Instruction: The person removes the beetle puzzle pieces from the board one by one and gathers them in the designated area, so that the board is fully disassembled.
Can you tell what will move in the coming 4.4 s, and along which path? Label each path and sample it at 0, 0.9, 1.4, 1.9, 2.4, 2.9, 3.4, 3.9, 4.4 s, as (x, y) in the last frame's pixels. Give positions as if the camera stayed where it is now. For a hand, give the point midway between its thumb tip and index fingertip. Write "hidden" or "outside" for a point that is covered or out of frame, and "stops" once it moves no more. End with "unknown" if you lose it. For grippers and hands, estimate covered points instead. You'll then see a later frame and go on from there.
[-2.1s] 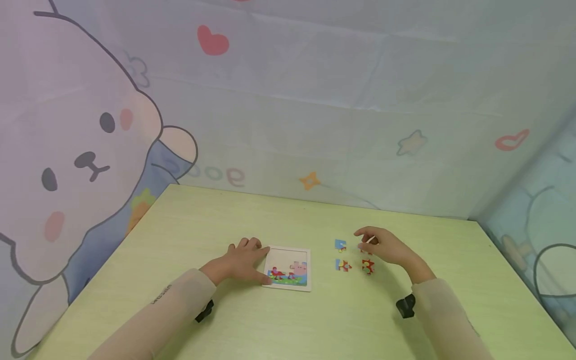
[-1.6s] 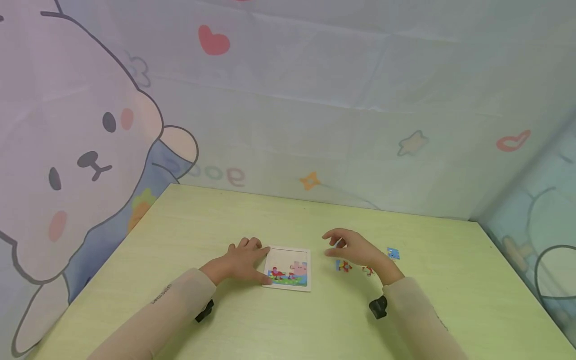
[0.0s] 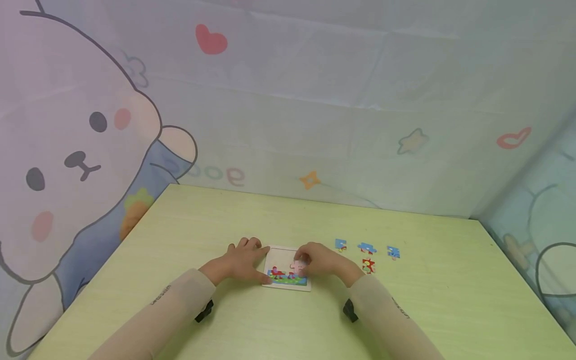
pink puzzle piece: (298, 267) (298, 267) (298, 267) (299, 265) (301, 263) (333, 260) (371, 260) (390, 265) (393, 269)
right hand: (295, 262) (294, 261) (294, 261) (295, 261) (297, 257) (326, 255) (363, 252) (380, 257) (384, 262)

